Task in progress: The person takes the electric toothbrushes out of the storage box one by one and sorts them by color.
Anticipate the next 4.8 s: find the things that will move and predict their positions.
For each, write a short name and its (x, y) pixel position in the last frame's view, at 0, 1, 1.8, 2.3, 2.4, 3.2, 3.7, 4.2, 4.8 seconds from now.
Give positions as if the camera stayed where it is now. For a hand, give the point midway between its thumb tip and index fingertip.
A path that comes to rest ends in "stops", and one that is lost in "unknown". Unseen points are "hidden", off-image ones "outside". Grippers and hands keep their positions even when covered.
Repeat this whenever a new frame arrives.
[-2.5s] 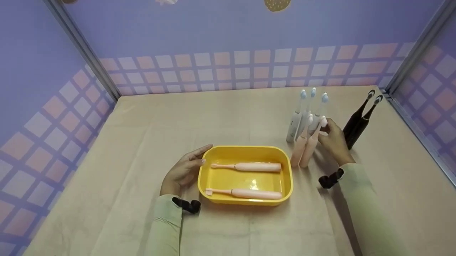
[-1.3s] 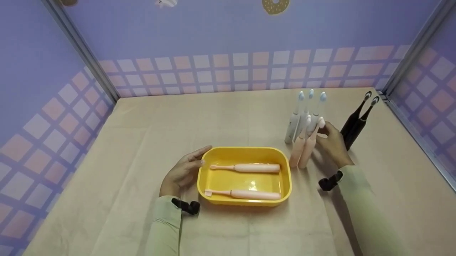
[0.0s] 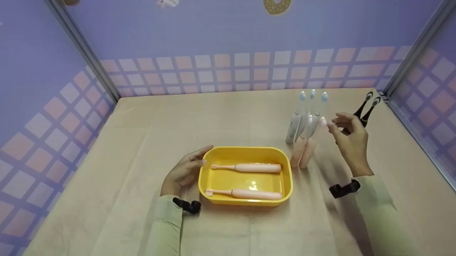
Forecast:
right hand: (330, 116) (315, 112) (260, 136) (251, 147) (251, 149) (247, 160) (251, 161) (252, 164) (251, 167)

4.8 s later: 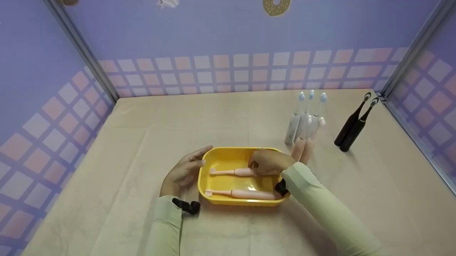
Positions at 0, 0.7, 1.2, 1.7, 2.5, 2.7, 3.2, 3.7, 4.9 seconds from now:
pink electric toothbrush: (246, 172) (247, 174) (248, 169) (252, 157) (268, 148) (275, 146) (293, 140) (319, 139) (327, 145)
right hand: (251, 168) (253, 172) (253, 167) (255, 159) (270, 151) (276, 151) (291, 146) (312, 142) (322, 146)

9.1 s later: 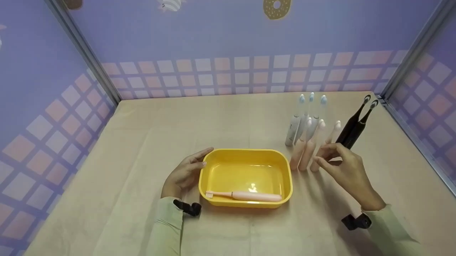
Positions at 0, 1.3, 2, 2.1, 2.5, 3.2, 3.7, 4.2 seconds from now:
right hand: (316, 152) (266, 168) (251, 181) (249, 183) (247, 189) (246, 194) stops

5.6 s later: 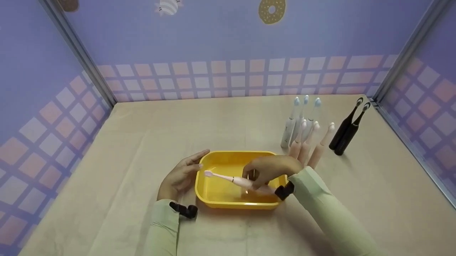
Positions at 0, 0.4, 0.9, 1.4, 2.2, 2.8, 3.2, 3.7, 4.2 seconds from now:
pink electric toothbrush: (244, 183) (254, 168) (263, 163) (273, 159) (294, 152) (297, 155) (296, 158) stops
right hand: (247, 184) (254, 171) (261, 164) (272, 161) (292, 156) (294, 159) stops

